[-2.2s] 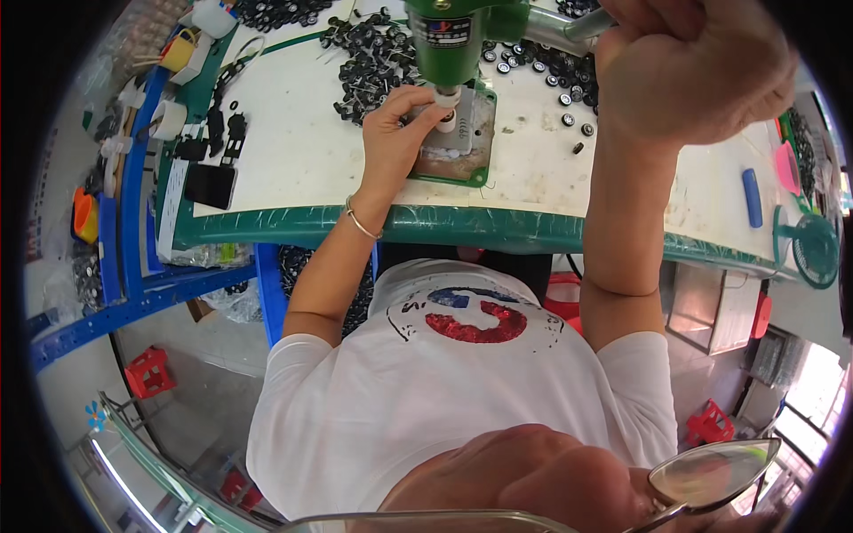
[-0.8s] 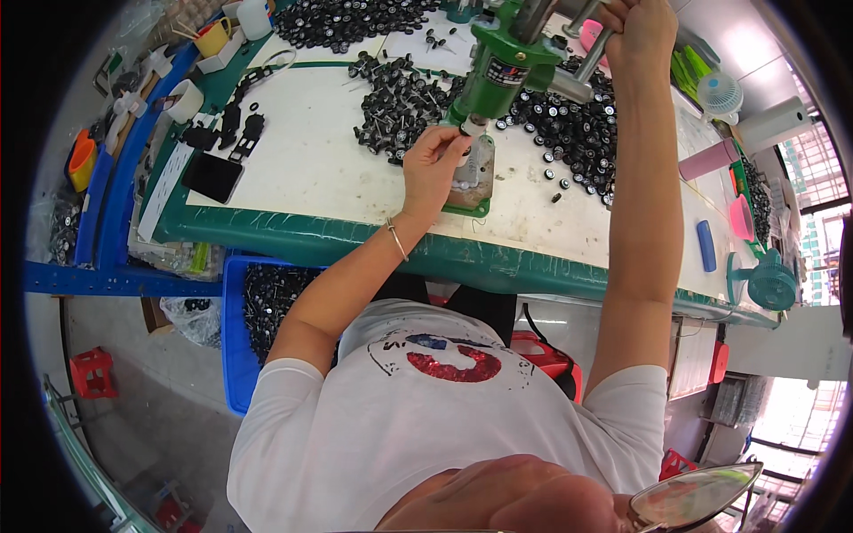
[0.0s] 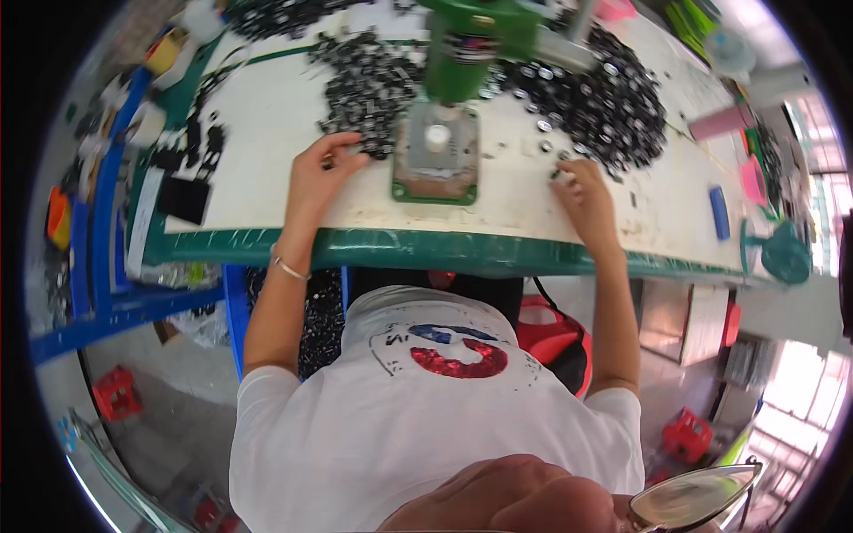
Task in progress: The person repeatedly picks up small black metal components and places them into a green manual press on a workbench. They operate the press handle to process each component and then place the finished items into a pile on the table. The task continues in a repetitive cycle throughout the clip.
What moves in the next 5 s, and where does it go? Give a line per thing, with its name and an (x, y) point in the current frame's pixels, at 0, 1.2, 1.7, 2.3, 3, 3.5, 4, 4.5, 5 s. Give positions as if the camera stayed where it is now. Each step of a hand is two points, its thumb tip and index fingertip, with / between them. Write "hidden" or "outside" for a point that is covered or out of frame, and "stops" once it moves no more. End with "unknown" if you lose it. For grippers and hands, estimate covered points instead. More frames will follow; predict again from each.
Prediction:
metal press lever with red knob: (584, 19) (584, 19) outside (610, 0) (696, 56) outside (585, 13) stops
bunch of black wheel-and-axle assemblies: (328, 161) (368, 142) (404, 128) (403, 126) (412, 125) (394, 128) (317, 164) (324, 154) (369, 144)
small black wheel: (557, 175) (439, 134) (438, 137) (438, 137) hidden hidden hidden hidden hidden
black wheel with metal axle: hidden (410, 125) (435, 127) (438, 124) (443, 127) hidden hidden hidden hidden
small black wheel: hidden hidden hidden hidden hidden hidden hidden (539, 134) (438, 134)
black wheel with metal axle: hidden hidden hidden hidden hidden hidden hidden (357, 140) (407, 130)
left hand: (360, 158)/(359, 140) (406, 137)/(409, 127) (447, 129)/(449, 119) (445, 124)/(445, 118) (450, 127)/(448, 98) (390, 103)/(398, 93) (339, 162)/(339, 147) (357, 151)/(354, 143) (408, 144)/(406, 133)
right hand: (561, 179)/(565, 162) (457, 131)/(461, 110) unknown

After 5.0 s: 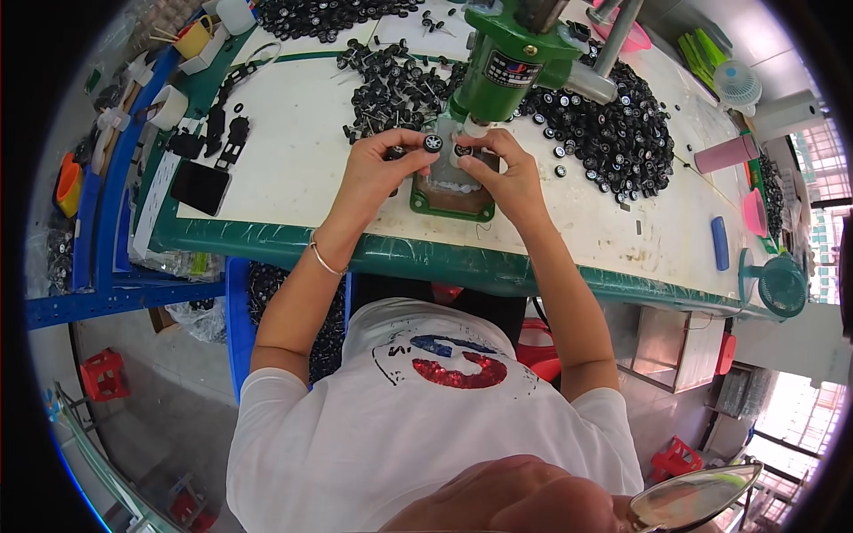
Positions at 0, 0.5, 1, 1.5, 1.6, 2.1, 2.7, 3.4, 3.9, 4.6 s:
metal press lever with red knob: (622, 27) (622, 27) (626, 20) (668, 49) (683, 53) (689, 44) (625, 29) stops
bunch of black wheel-and-axle assemblies: (395, 153) (442, 133) (433, 132) (435, 135) (432, 136) (437, 135) (375, 158) (355, 135) (388, 154) (404, 172)
black wheel with metal axle: (432, 143) (469, 138) (463, 140) (467, 141) (465, 142) (465, 141) hidden hidden hidden hidden
small black wheel: hidden hidden hidden hidden hidden hidden hidden (497, 147) (459, 149) hidden
black wheel with metal axle: hidden hidden hidden hidden hidden hidden hidden (372, 125) (415, 128) (396, 136)
left hand: (432, 156)/(431, 145) (476, 141)/(477, 133) (470, 142)/(470, 132) (471, 142)/(471, 133) (470, 143)/(471, 133) (471, 141)/(471, 120) (397, 165)/(392, 154) (393, 129)/(381, 124) (407, 123)/(412, 134) (423, 147)/(448, 143)
right hand: (463, 165)/(464, 144) (591, 83)/(584, 67) unknown

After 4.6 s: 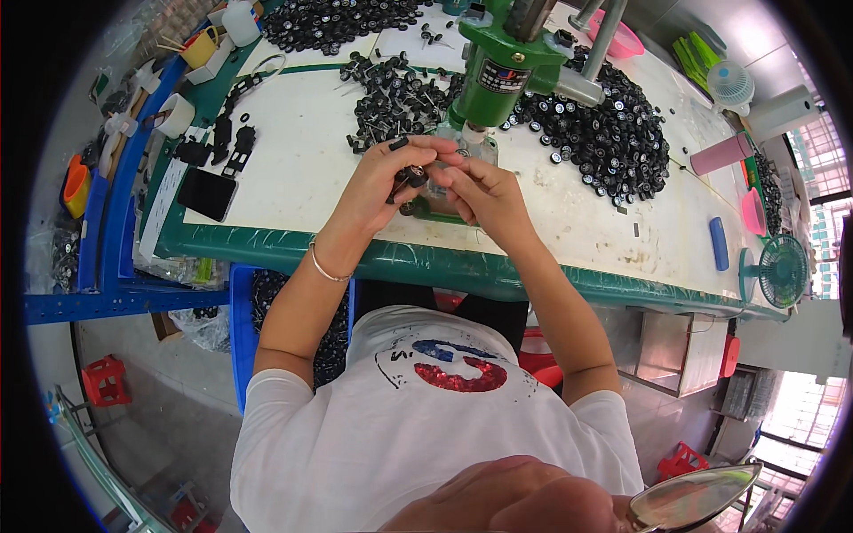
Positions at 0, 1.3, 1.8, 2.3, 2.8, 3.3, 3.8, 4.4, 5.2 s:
metal press lever with red knob: (606, 29) (606, 29) (606, 29) (606, 29) (606, 29) (606, 29) (606, 29) (619, 51) (609, 15)
bunch of black wheel-and-axle assemblies: (407, 179) (433, 165) (398, 170) (261, 280) hidden hidden hidden hidden hidden
black wheel with metal axle: (399, 144) (428, 149) (441, 178) (439, 193) (452, 222) (448, 185) (460, 146) (461, 149) (417, 137)
left hand: (424, 154)/(448, 151) (455, 154)/(455, 149) (415, 150)/(421, 151) (266, 279)/(261, 261) (439, 229)/(451, 203) (443, 195)/(448, 185) (469, 151)/(471, 140) (467, 153)/(467, 143) (430, 126)/(433, 116)
right hand: (449, 176)/(441, 173) (487, 154)/(475, 160) (444, 195)/(449, 178) (440, 193)/(438, 189) (454, 203)/(448, 181) (489, 186)/(474, 167) outside unknown

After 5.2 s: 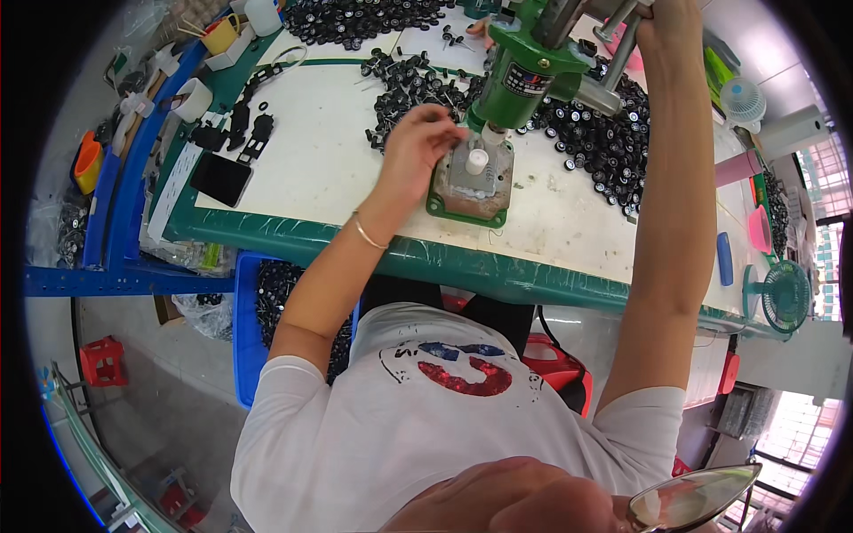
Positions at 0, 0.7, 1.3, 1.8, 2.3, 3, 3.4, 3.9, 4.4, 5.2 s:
metal press lever with red knob: (632, 29) (628, 49) (628, 49) (628, 49) (634, 31) (648, 70) (648, 82) (723, 108) (642, 33) (630, 50)
black wheel with metal axle: (437, 136) (387, 133) (411, 145) (444, 150) (454, 144) (449, 145) (452, 146) (451, 151) (442, 128) (411, 155)
small black wheel: hidden (566, 158) (492, 158) (481, 160) (481, 160) (481, 160) (481, 160) hidden hidden hidden
black wheel with metal axle: hidden (417, 123) (450, 135) (483, 146) (483, 147) (482, 149) (486, 151) (481, 155) hidden hidden
left hand: (451, 126)/(455, 116) (417, 136)/(414, 133) (445, 144)/(446, 138) (480, 156)/(479, 147) (490, 149)/(490, 140) (486, 154)/(487, 143) (488, 155)/(488, 145) (484, 153)/(487, 133) (451, 119)/(451, 106) (426, 161)/(422, 151)
right hand: outside (563, 169)/(565, 165) (495, 154)/(491, 150) (526, 133)/(512, 134) outside outside outside/(718, 10) (758, 80)/(730, 113) outside (550, 165)/(553, 155)

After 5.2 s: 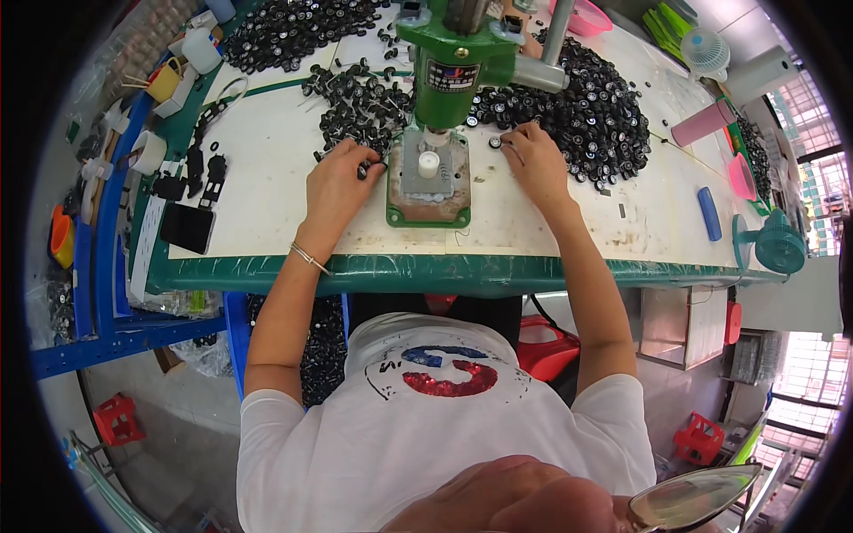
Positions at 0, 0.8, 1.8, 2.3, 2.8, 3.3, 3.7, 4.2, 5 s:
metal press lever with red knob: (558, 27) (558, 27) (558, 27) (562, 12) (566, 35) (591, 35) (621, 37) (557, 24) (557, 24)
black wheel with metal axle: (363, 168) (319, 160) (395, 152) (397, 151) (397, 147) (395, 151) (398, 151) (321, 183) (269, 231)
small black wheel: (507, 143) (431, 158) (430, 162) (430, 163) (430, 163) (430, 163) hidden hidden hidden
left hand: (379, 171)/(373, 162) (353, 146)/(348, 145) (437, 155)/(433, 146) (439, 150)/(435, 141) (441, 151)/(435, 143) (437, 155)/(431, 145) (441, 150)/(436, 132) (311, 150)/(321, 133) (276, 197)/(280, 184)
right hand: (508, 149)/(509, 139) (440, 146)/(439, 147) (591, 50)/(564, 48) unknown

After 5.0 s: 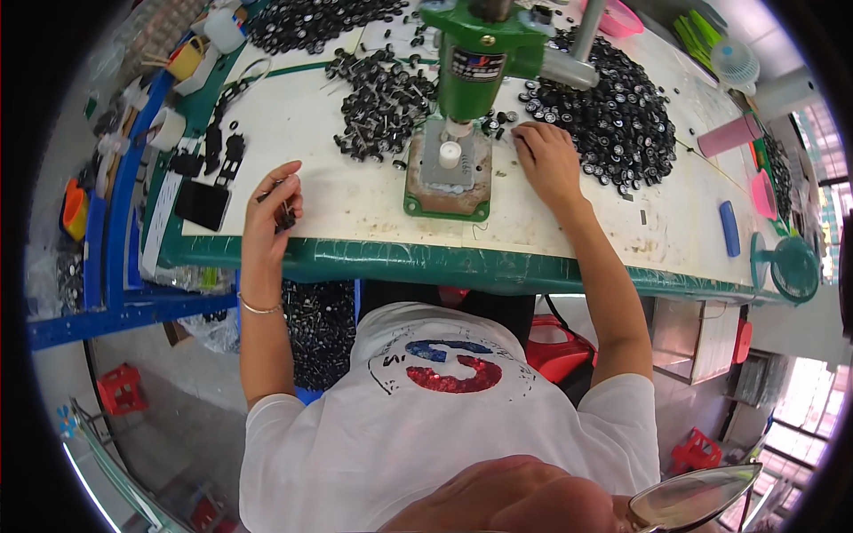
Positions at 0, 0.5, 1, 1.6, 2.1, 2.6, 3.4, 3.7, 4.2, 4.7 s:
black wheel with metal axle: (283, 213) (232, 274) (362, 207) (459, 179) (408, 194) (365, 177) (410, 138) stops
small black wheel: hidden hidden hidden hidden hidden hidden hidden hidden (502, 134) (468, 147)
left hand: (292, 180)/(297, 167) (243, 241)/(248, 236) (396, 211)/(402, 204) (489, 180)/(487, 167) (432, 192)/(431, 184) (388, 171)/(391, 164) (451, 141)/(448, 132) (450, 140)/(450, 133) (454, 141)/(449, 135) (457, 143)/(452, 132)
right hand: (520, 141)/(519, 133) (505, 136)/(501, 120) (529, 139)/(522, 125) (493, 185)/(499, 175) (530, 162)/(532, 155) (567, 183)/(569, 174) (533, 179)/(521, 170) (527, 186)/(517, 178) (503, 141)/(503, 133) (471, 147)/(465, 142)

